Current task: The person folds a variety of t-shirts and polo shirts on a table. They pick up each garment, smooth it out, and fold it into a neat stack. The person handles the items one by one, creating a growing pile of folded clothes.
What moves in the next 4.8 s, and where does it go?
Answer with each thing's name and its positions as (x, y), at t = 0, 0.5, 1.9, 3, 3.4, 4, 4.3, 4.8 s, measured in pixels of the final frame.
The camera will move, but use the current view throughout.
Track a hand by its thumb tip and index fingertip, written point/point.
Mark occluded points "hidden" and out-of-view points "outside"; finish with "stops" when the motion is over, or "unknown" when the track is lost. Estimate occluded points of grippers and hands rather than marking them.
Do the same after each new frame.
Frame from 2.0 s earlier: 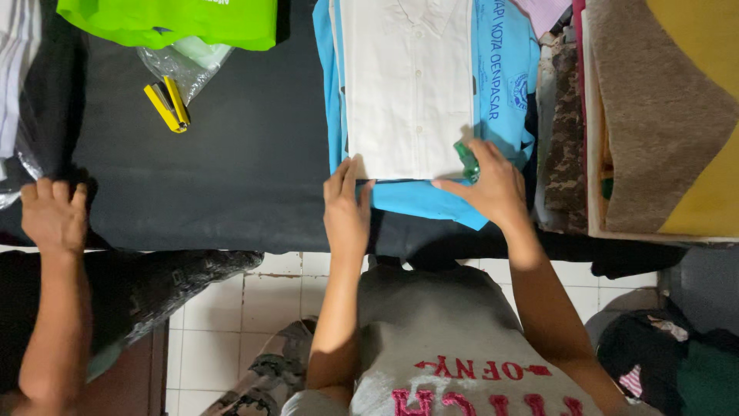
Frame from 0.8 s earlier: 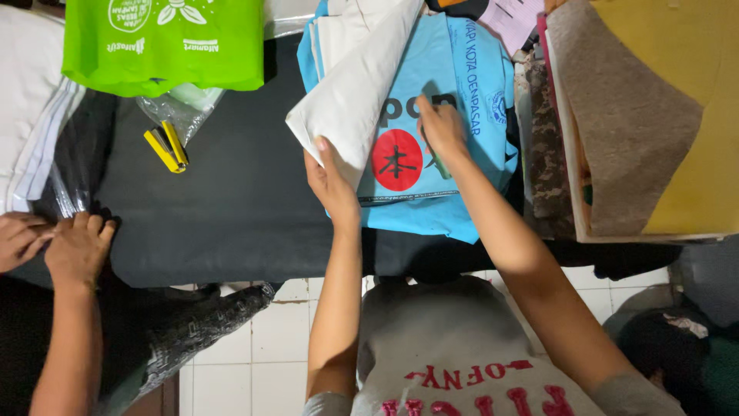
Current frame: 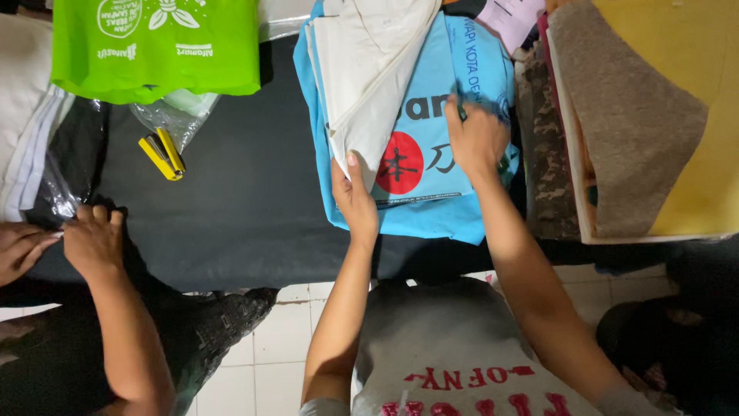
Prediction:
small green spray bottle: (471, 118) (440, 162) (419, 155) (457, 148) hidden hidden hidden hidden
white button-up collared shirt: (369, 75) (369, 90) (326, 62) (337, 80) (390, 133) (385, 136) (333, 87) (310, 77)
blue t-shirt with red circle print: (416, 127) (416, 127) (339, 121) (362, 124) (389, 131) (428, 142) (334, 113) (314, 108)
pale grey-blue batik shirt: hidden hidden (403, 152) (403, 152) (403, 152) (423, 184) (354, 156) (332, 154)
left hand: (349, 156)/(354, 140) (368, 166)/(369, 146) (288, 168)/(305, 149) (322, 176)/(341, 168) (438, 206)/(436, 185) (406, 185)/(408, 174) (305, 181)/(317, 159) (280, 185)/(297, 163)
right hand: (452, 99)/(461, 113) (426, 147)/(441, 156) (416, 80)/(410, 104) (445, 135)/(454, 146) (498, 181)/(498, 193) (498, 187)/(488, 203) (417, 144)/(419, 171) (407, 129)/(411, 146)

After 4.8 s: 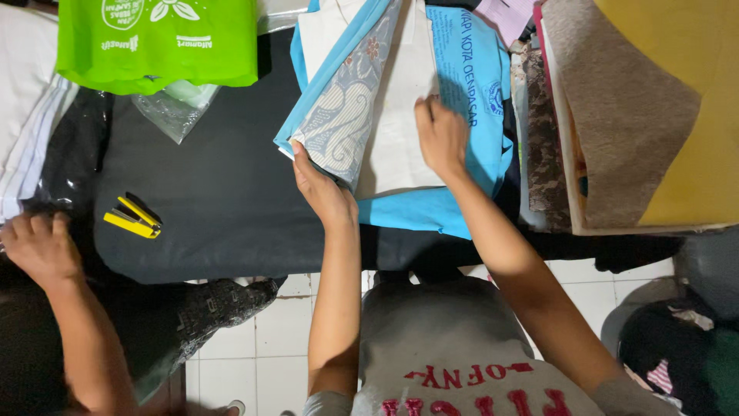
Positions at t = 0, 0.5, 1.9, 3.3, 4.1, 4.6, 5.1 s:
small green spray bottle: hidden hidden (515, 214) (472, 169) (284, 180) (293, 189) (293, 189)
white button-up collared shirt: (323, 37) (325, 32) (392, 125) (359, 99) (389, 140) stops
white garment with small red logo: (398, 116) (398, 116) hidden (387, 130) hidden hidden hidden
yellow and grey t-shirt: (652, 110) (652, 110) (652, 110) (652, 110) (652, 110) (652, 110) (595, 148)
left hand: (291, 147)/(308, 129) (296, 143)/(312, 127) (451, 195)/(445, 162) (373, 173)/(370, 160) (292, 241)/(269, 209) (433, 231)/(427, 188) (586, 262)/(577, 264)
right hand: (419, 97)/(422, 119) (435, 26)/(441, 46) (508, 190)/(507, 206) (488, 98)/(471, 128) (271, 172)/(287, 131) (488, 195)/(482, 173) outside

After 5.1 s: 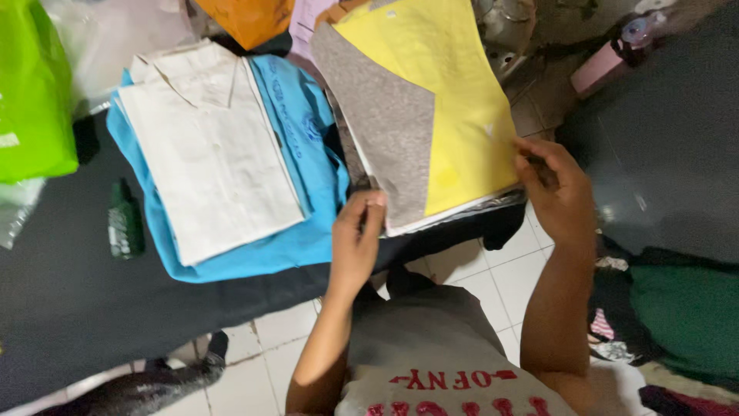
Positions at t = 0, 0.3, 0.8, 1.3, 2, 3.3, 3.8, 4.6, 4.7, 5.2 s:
yellow and grey t-shirt: (418, 113) (416, 108) (426, 99) (440, 91) (434, 56) (238, 111) (231, 126) (228, 144) stops
left hand: (378, 197)/(381, 203) (388, 208)/(378, 203) (389, 217)/(399, 226) (398, 214)/(421, 216) (392, 120)/(383, 125) (201, 171)/(195, 167) (204, 196)/(189, 193) (217, 133)/(189, 108) (212, 127)/(183, 103) (228, 139)/(208, 114)
right hand: (518, 160)/(519, 141) (511, 174)/(519, 139) (529, 168)/(544, 155) (542, 156)/(553, 132) (529, 58)/(502, 63) (300, 135)/(297, 126) (299, 150)/(301, 138) (220, 114)/(217, 77) (220, 111)/(218, 73) (245, 136)/(242, 97)

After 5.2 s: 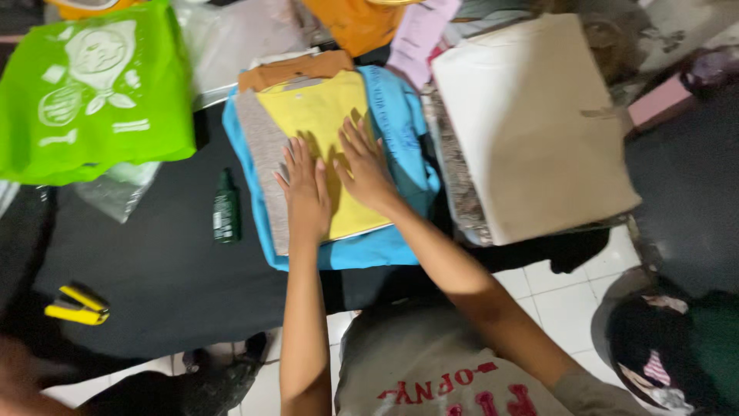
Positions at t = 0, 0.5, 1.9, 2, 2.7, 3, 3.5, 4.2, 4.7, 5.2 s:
white t-shirt with Media logo: (533, 129) (533, 129) (554, 137) (556, 136) (558, 135) (559, 135) (557, 138) (564, 139) (581, 133) (549, 122)
left hand: (324, 164)/(306, 138) (499, 250)/(481, 194) (477, 253)/(479, 240) (479, 252)/(483, 240) (496, 262)/(489, 238) (490, 263)/(488, 241) (498, 263)/(483, 233) (593, 271)/(595, 239) (532, 258)/(524, 233) (501, 181)/(495, 187)
right hand: (335, 160)/(338, 123) (550, 224)/(560, 177) (649, 216)/(686, 186) (649, 217)/(689, 185) (661, 195)/(696, 166) (706, 197)/(697, 157) (737, 162)/(691, 142) (656, 205)/(714, 143) (716, 171)/(728, 162) (675, 141)/(644, 141)

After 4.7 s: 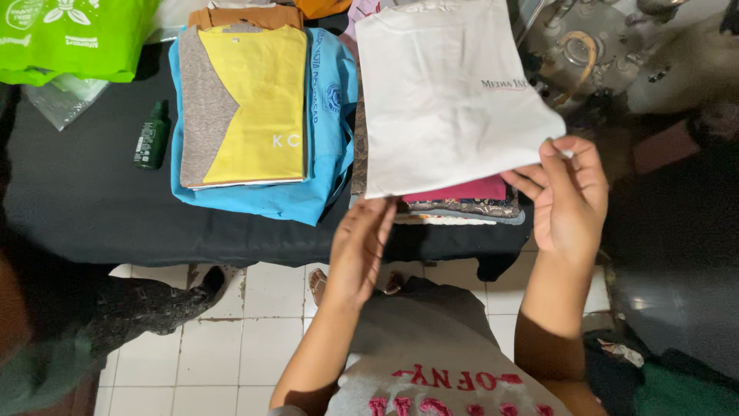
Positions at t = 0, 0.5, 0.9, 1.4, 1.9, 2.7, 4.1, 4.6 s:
white t-shirt with Media logo: (448, 98) (446, 97) (449, 94) (335, 73) (261, 73) (277, 120) (269, 117) (269, 117)
left hand: (374, 204)/(384, 187) (374, 133)/(385, 149) (385, 114)/(384, 100) (176, 66)/(203, 47) (190, 136)/(189, 112) (212, 187)/(190, 163) (253, 77)/(239, 40) (395, 208)/(397, 166)
right hand: (546, 150)/(559, 144) (544, 132)/(526, 132) (534, 120)/(525, 100) (436, 89)/(432, 68) (324, 132)/(324, 111) (331, 177)/(327, 169) (288, 91)/(299, 57) (474, 216)/(491, 178)

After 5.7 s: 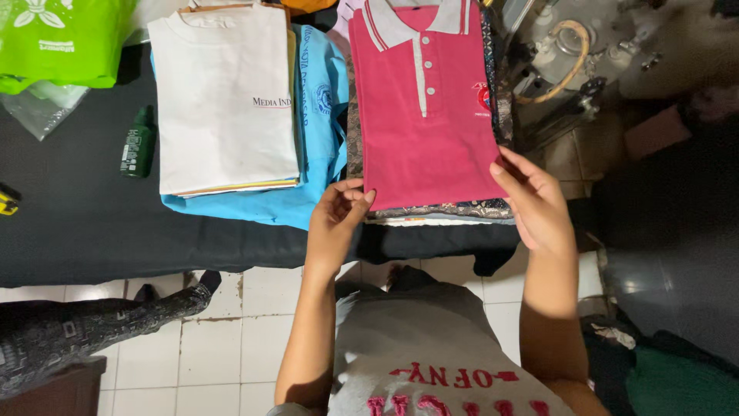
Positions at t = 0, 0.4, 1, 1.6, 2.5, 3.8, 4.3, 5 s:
pink polo shirt with grey collar: (425, 104) (437, 78) (442, 96) outside (231, 109) (183, 101) stops
left hand: (370, 197)/(361, 182) (360, 157)/(380, 167) (374, 119)/(369, 88) outside (187, 166)/(165, 141) (203, 58)/(175, 21) (309, 173)/(306, 132) (311, 195)/(314, 176)
right hand: (495, 173)/(496, 148) (511, 122)/(497, 97) (498, 101)/(495, 79) outside (295, 157)/(299, 139) (210, 61)/(217, 28) (325, 168)/(326, 132) (398, 229)/(391, 185)

